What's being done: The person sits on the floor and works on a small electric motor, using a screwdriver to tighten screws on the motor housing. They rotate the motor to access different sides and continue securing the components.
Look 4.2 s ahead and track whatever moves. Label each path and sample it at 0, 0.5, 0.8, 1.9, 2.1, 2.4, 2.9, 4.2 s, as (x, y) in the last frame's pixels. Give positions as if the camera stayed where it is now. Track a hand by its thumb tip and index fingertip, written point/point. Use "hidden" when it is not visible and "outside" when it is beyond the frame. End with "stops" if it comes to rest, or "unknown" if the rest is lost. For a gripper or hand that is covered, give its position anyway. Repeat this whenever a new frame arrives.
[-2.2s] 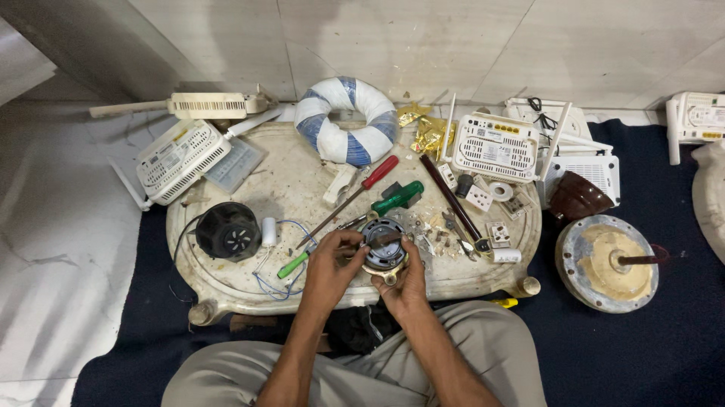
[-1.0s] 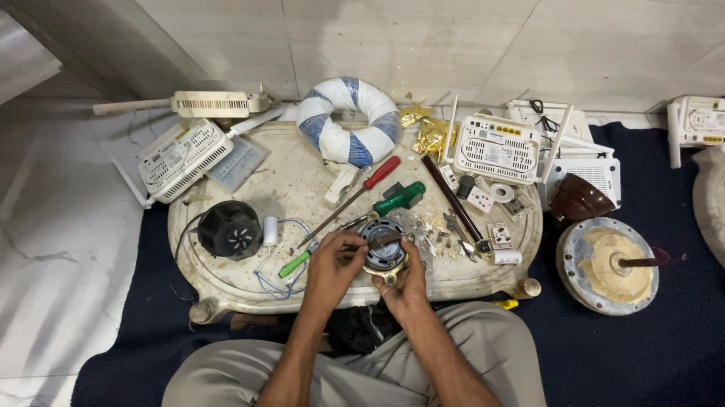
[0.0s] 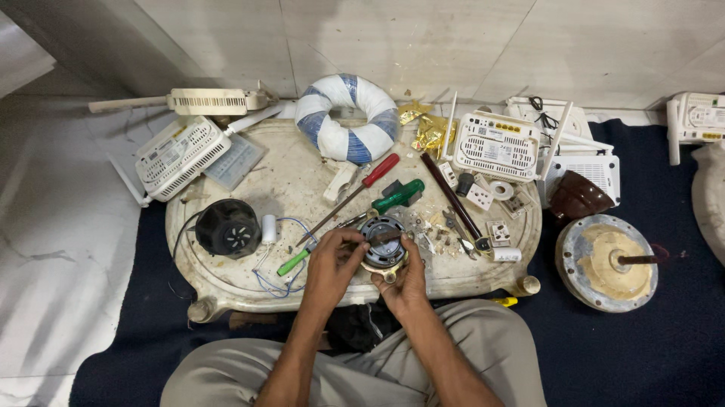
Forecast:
left hand: (365, 246)/(359, 239) (366, 245)/(362, 239) (366, 246)/(363, 240) (366, 243)/(358, 236) (366, 243)/(362, 236) (369, 247)/(363, 239) (365, 247)/(363, 237) (355, 251)/(349, 252)

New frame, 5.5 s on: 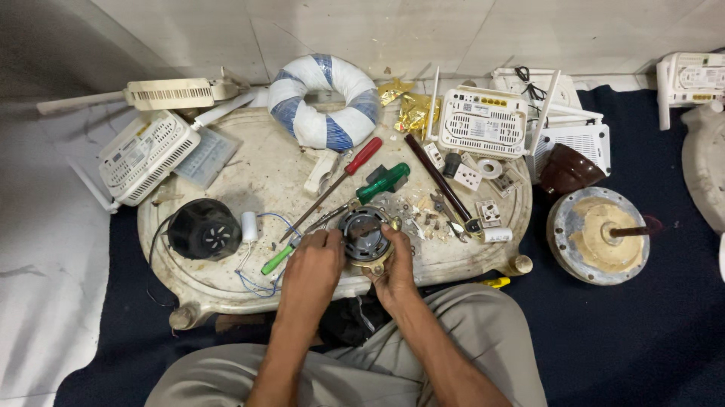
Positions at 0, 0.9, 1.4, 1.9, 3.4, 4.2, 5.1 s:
left hand: (340, 247)/(336, 245) (346, 242)/(334, 241) (348, 243)/(336, 242) (342, 246)/(336, 240) (343, 242)/(330, 243) (324, 275)/(314, 269) (311, 259)/(310, 252)

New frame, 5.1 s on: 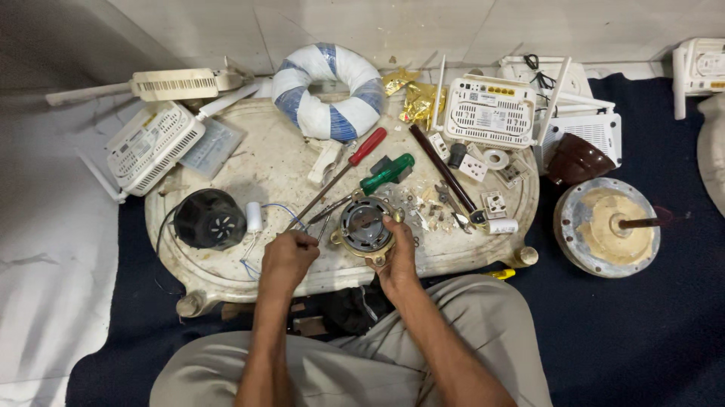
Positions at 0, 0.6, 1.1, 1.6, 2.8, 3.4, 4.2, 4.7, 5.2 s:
left hand: (313, 248)/(312, 242) (341, 218)/(333, 215) (383, 218)/(382, 207) (378, 219)/(373, 211) (373, 221)/(368, 208) stops

